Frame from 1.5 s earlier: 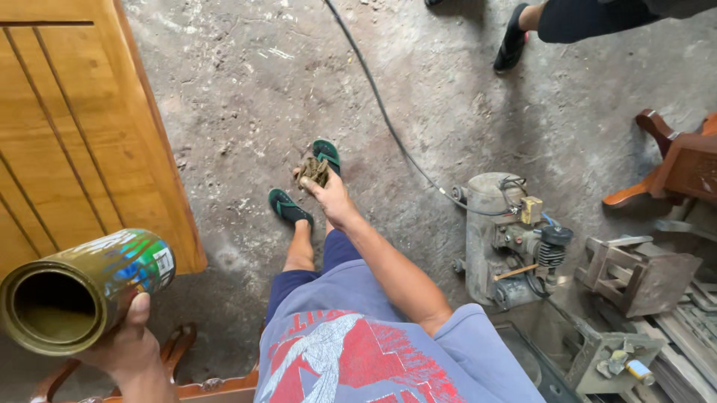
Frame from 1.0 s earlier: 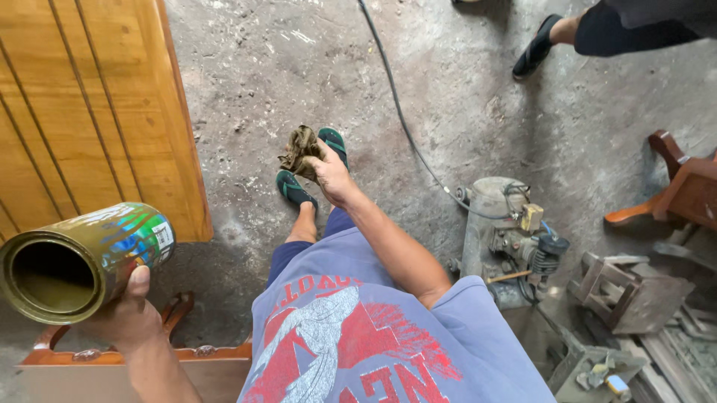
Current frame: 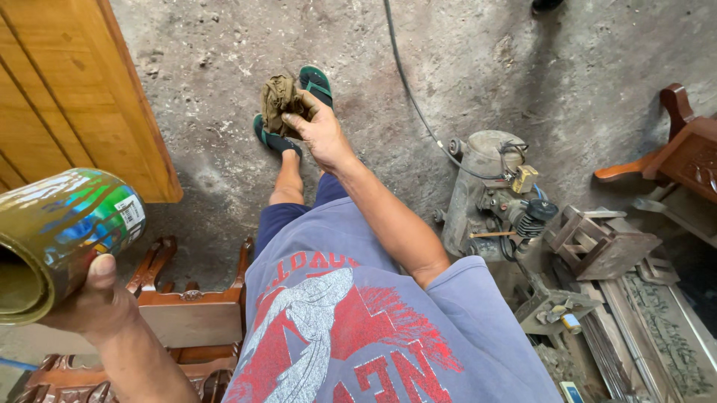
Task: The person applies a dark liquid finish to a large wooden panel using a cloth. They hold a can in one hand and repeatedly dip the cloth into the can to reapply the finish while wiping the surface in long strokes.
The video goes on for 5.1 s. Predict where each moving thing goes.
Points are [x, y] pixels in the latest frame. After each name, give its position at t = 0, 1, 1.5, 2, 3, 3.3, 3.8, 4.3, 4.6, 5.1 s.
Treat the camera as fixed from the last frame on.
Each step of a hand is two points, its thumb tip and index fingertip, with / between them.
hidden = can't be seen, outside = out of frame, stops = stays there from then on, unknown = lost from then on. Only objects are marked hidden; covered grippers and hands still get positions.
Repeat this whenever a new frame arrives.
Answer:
open metal can of wood stain: [58, 242] [3, 301] outside outside outside outside outside outside outside outside
crumpled brown stained cloth: [281, 103] [260, 120] [243, 222] outside outside outside outside outside outside outside
left hand: [106, 261]/[0, 249] [51, 319]/outside outside outside outside outside outside outside outside outside
right hand: [285, 115]/[279, 91] [267, 133]/[260, 113] [246, 227]/[242, 213] outside outside outside outside outside outside outside

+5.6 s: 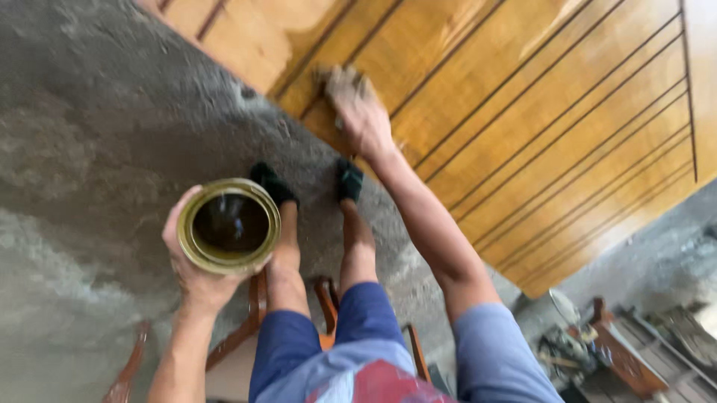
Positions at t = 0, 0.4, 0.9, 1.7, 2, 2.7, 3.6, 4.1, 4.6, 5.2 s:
open metal can of wood stain: [230, 225] [219, 225] [243, 221] [261, 237] [260, 237] [259, 241] [256, 236] [262, 242] [294, 180] [324, 45]
crumpled brown stained cloth: [342, 82] [334, 75] [378, 71] [369, 158] [376, 155] [429, 179] [353, 143] [388, 139] [420, 80] [419, 41]
left hand: [272, 252]/[180, 198] [268, 253]/[171, 205] [288, 260]/[198, 216] [300, 261]/[223, 219] [300, 267]/[223, 227] [297, 271]/[224, 229] [297, 271]/[219, 227] [298, 273]/[216, 229] [328, 223]/[251, 154] [361, 112]/outside
right hand: [337, 121]/[322, 96] [354, 94]/[342, 80] [368, 126]/[367, 103] [370, 167]/[367, 145] [382, 166]/[379, 146] [434, 181]/[440, 166] [357, 175]/[349, 156] [395, 151]/[397, 138] [397, 94]/[421, 62] [394, 77]/[421, 32]

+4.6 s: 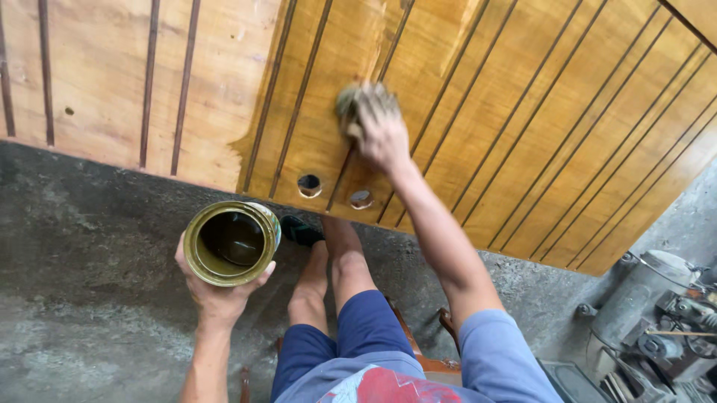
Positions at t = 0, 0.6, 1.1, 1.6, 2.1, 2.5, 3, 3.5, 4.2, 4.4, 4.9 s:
open metal can of wood stain: [233, 242] [207, 139] [150, 59] [96, 2] outside outside [215, 17] [245, 48] [268, 56] [265, 50] [265, 79]
crumpled brown stained cloth: [361, 106] [346, 73] [324, 27] outside outside outside [364, 98] [391, 84] [431, 64] outside outside
left hand: [273, 269]/[190, 231] [256, 179]/[160, 115] [196, 119]/[95, 12] [141, 69]/outside [163, 56]/outside [190, 60]/outside [247, 80]/outside [274, 114]/outside [292, 111]/outside [295, 107]/outside [300, 134]/[225, 34]
right hand: [344, 125]/[356, 90] [332, 113]/[345, 65] [304, 69]/[324, 23] outside outside outside [331, 105]/[371, 78] [434, 10]/[433, 32] [395, 64]/[441, 36] outside outside

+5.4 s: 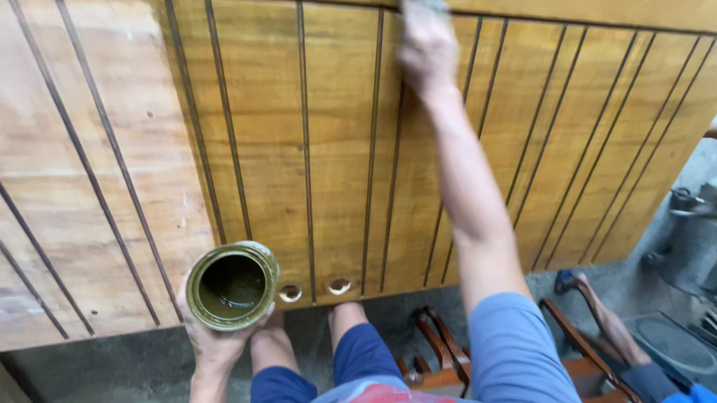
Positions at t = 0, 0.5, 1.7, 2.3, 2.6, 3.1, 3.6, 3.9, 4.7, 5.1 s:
open metal can of wood stain: [233, 285] [171, 298] outside outside outside outside outside outside outside outside
crumpled brown stained cloth: [427, 7] outside [167, 270] [169, 258] [230, 327] outside outside outside outside outside
left hand: [270, 309]/[191, 273] [212, 319]/[127, 283] outside outside outside outside outside outside outside outside
right hand: [412, 32]/[403, 0] [362, 4]/outside [176, 282]/[172, 273] [173, 265]/[160, 255] [224, 335]/[227, 322] outside outside outside outside outside

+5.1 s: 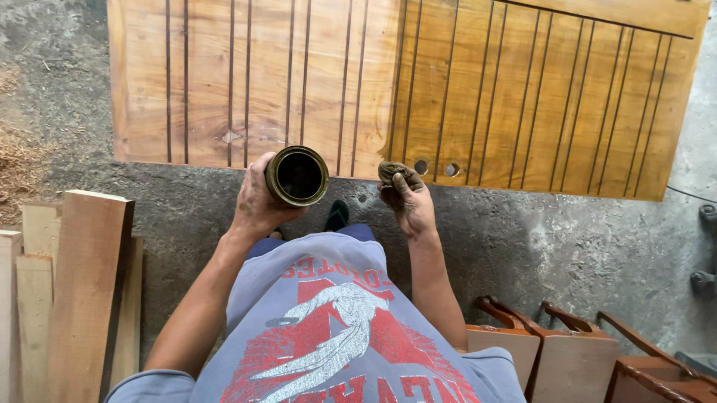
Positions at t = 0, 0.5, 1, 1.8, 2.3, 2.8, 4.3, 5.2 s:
open metal can of wood stain: [296, 177] [259, 171] [248, 175] [225, 165] [271, 135] [361, 107] [365, 98] [330, 91]
crumpled brown stained cloth: [397, 178] [322, 172] [300, 168] [265, 161] [311, 133] hidden [400, 112] [393, 132]
left hand: [306, 205]/[273, 153] [271, 201]/[232, 145] [259, 200]/[229, 144] [243, 191]/[196, 138] [281, 165]/[250, 106] [365, 136]/[365, 82] [368, 120]/[357, 77] [339, 111]/[318, 72]
right hand: [400, 175]/[394, 166] [321, 178]/[316, 163] [270, 179]/[262, 173] [268, 164]/[262, 151] [310, 139]/[308, 122] [379, 129]/[376, 126] [397, 114]/[398, 107] [394, 136]/[393, 123]

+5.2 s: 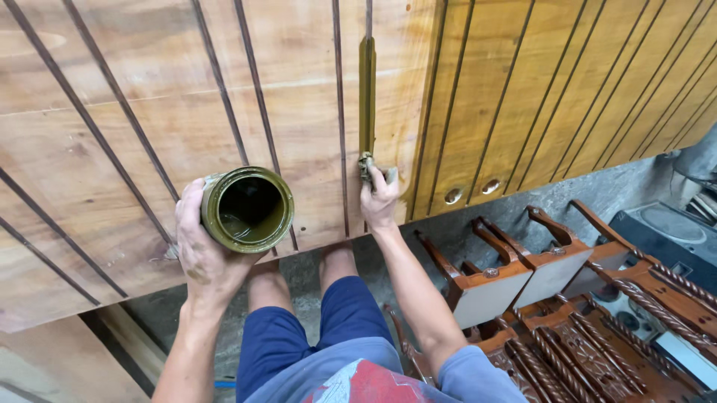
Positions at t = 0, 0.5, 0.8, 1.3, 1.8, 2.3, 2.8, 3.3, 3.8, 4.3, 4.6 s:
open metal can of wood stain: [243, 208] [227, 221] [223, 219] [227, 223] [270, 249] [290, 274] [286, 277] [277, 266] [268, 258] [261, 261] [259, 262]
crumpled brown stained cloth: [370, 169] hidden hidden hidden [359, 172] [357, 205] [363, 212] [341, 207] [347, 195] [349, 219] [344, 216]
left hand: [272, 230]/[197, 190] [260, 242]/[177, 205] [256, 239]/[166, 198] [256, 246]/[179, 207] [288, 261]/[239, 231] [307, 283]/[264, 262] [302, 283]/[259, 262] [293, 279]/[247, 259] [290, 274]/[235, 252] [286, 274]/[225, 248] [283, 274]/[223, 255]
right hand: [370, 173]/[368, 154] outside outside [382, 30]/[383, 5] [357, 178]/[362, 165] [353, 210]/[359, 205] [363, 196]/[368, 193] [344, 220]/[352, 216] [342, 200]/[351, 197] [350, 207]/[355, 202] [345, 223]/[352, 214]

